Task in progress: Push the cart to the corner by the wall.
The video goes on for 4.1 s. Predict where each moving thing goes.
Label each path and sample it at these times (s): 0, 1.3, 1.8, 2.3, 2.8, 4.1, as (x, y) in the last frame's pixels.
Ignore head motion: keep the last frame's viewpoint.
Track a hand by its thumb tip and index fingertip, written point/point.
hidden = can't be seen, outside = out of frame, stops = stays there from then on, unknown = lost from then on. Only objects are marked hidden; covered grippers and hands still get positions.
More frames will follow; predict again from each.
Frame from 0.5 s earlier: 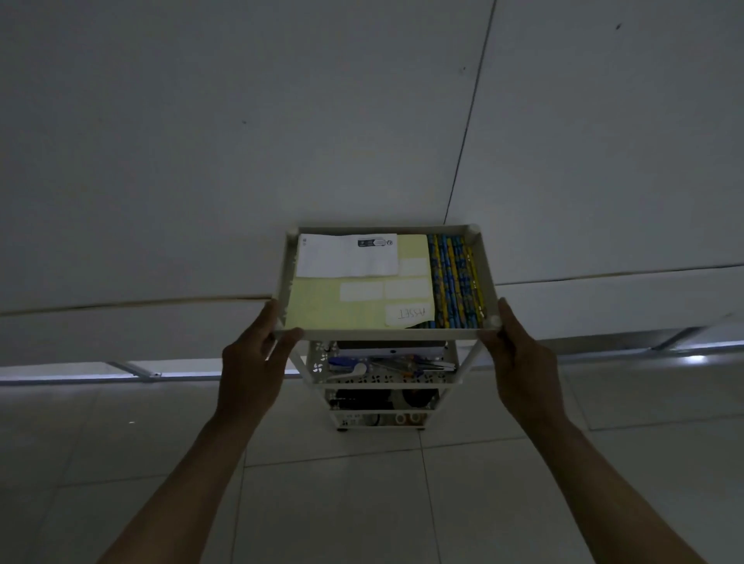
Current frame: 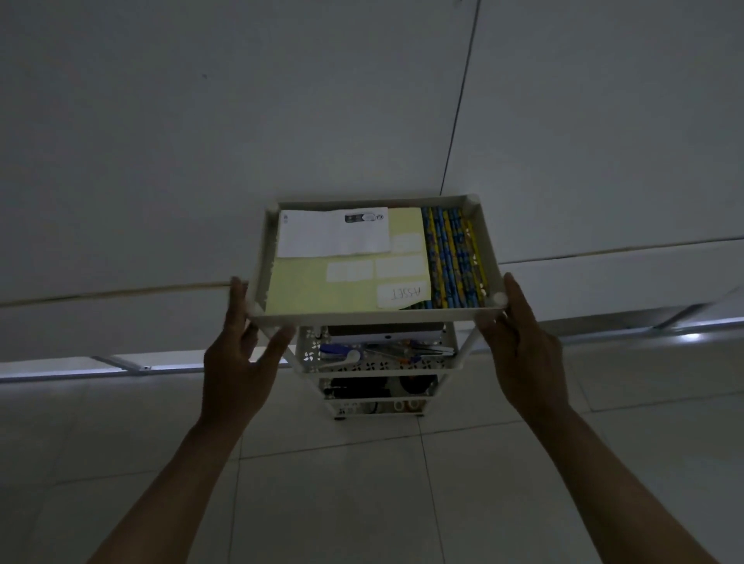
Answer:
white four-tier rolling cart: (375, 323) (378, 341) (378, 344) (380, 330) (378, 341) (378, 351)
left hand: (290, 331)/(234, 279) (325, 392)/(310, 378) (320, 384)/(315, 379) (327, 425)/(308, 405) (331, 406)/(327, 405) (324, 413)/(318, 397)
right hand: (484, 320)/(513, 275) (441, 390)/(457, 370) (437, 384)/(438, 382) (433, 420)/(444, 400) (424, 401)/(426, 402) (426, 409)/(432, 398)

